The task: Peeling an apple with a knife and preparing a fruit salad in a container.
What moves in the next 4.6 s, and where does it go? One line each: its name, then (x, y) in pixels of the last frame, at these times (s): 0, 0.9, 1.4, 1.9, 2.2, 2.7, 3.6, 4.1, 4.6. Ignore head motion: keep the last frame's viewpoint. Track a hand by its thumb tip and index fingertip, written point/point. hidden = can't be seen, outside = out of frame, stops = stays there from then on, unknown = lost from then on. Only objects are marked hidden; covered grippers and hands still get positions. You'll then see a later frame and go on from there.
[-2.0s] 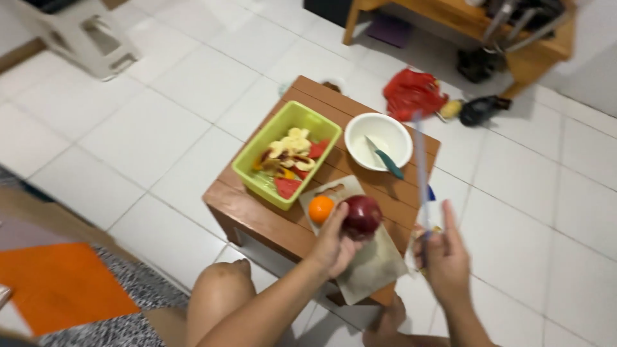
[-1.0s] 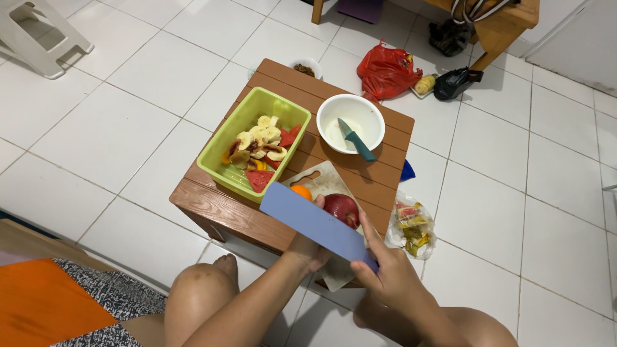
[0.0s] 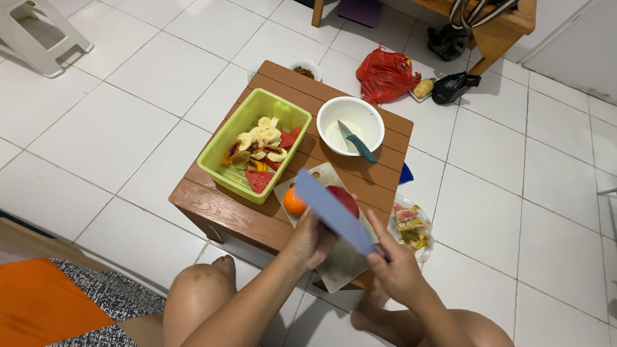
large blue cleaver knife: (335, 212) (306, 230) (304, 229) (305, 231) (306, 228) (306, 224) (307, 226) (310, 234) (315, 239)
left hand: (319, 200)/(338, 192) (321, 197)/(345, 207) (321, 199)/(342, 209) (321, 201)/(342, 211) (322, 201)/(344, 211) (322, 202)/(341, 209) (324, 201)/(339, 204) (327, 207)/(342, 206) (330, 206)/(349, 200)
right hand: (371, 253)/(374, 210) (346, 265)/(363, 213) (344, 265)/(361, 213) (347, 267)/(359, 216) (349, 263)/(361, 213) (349, 261)/(361, 212) (354, 262)/(359, 214) (359, 269)/(360, 219) (371, 279)/(371, 217)

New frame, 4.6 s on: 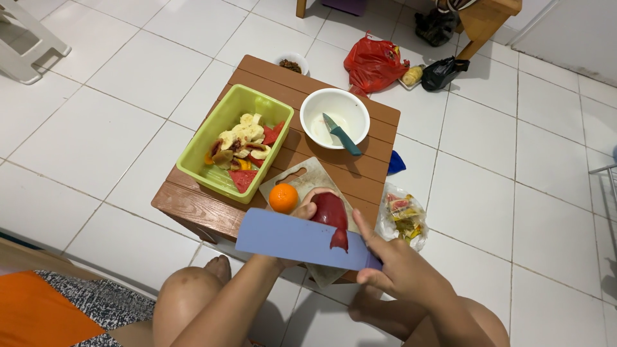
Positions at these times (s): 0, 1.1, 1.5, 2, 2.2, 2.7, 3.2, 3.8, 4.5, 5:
red apple: (328, 212) (326, 208) (326, 208) (336, 229) (327, 218) (330, 207) (328, 208) (331, 210) (324, 207) (330, 210)
large blue cleaver knife: (299, 238) (286, 232) (289, 228) (313, 209) (311, 197) (294, 215) (293, 219) (298, 221) (310, 211) (295, 230)
left hand: (311, 205)/(333, 197) (310, 199)/(328, 193) (311, 201)/(327, 190) (320, 205)/(342, 201) (307, 197)/(332, 201) (307, 194)/(328, 190) (309, 198)/(323, 190) (315, 202)/(328, 194) (303, 196)/(323, 201) (314, 199)/(327, 192)
right hand: (356, 276)/(356, 212) (338, 266)/(341, 215) (340, 265)/(343, 213) (357, 248)/(360, 199) (357, 240)/(363, 191) (345, 254)/(353, 201) (338, 255)/(346, 202) (347, 255)/(355, 197) (357, 248)/(364, 194) (344, 260)/(346, 204)

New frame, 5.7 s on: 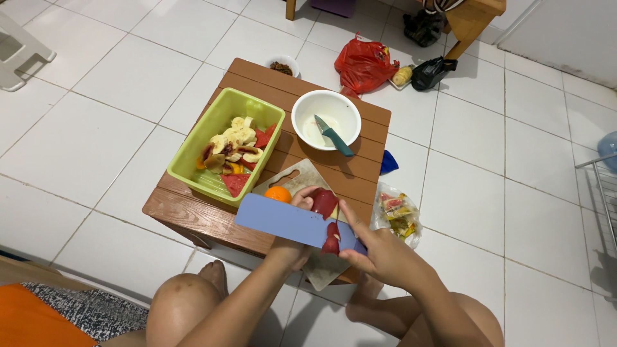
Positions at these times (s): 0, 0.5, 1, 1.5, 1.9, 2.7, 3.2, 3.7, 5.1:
red apple: (322, 206) (322, 208) (325, 209) (325, 212) (325, 213) (320, 219) (320, 218) (317, 219) (313, 221)
large blue cleaver knife: (291, 222) (291, 217) (294, 215) (295, 213) (296, 216) (296, 203) (302, 192) (311, 177) (326, 173)
left hand: (307, 199)/(317, 189) (317, 210)/(318, 191) (316, 208)/(319, 191) (324, 225)/(323, 196) (314, 208)/(323, 195) (307, 198)/(320, 194) (311, 198)/(323, 192) (309, 199)/(322, 198) (311, 211)/(310, 204)
right hand: (339, 253)/(342, 199) (339, 252)/(344, 198) (342, 250)/(346, 197) (345, 249)/(343, 199) (347, 249)/(342, 202) (342, 239)/(338, 199) (344, 234)/(338, 197) (350, 221)/(340, 194) (349, 220)/(338, 197)

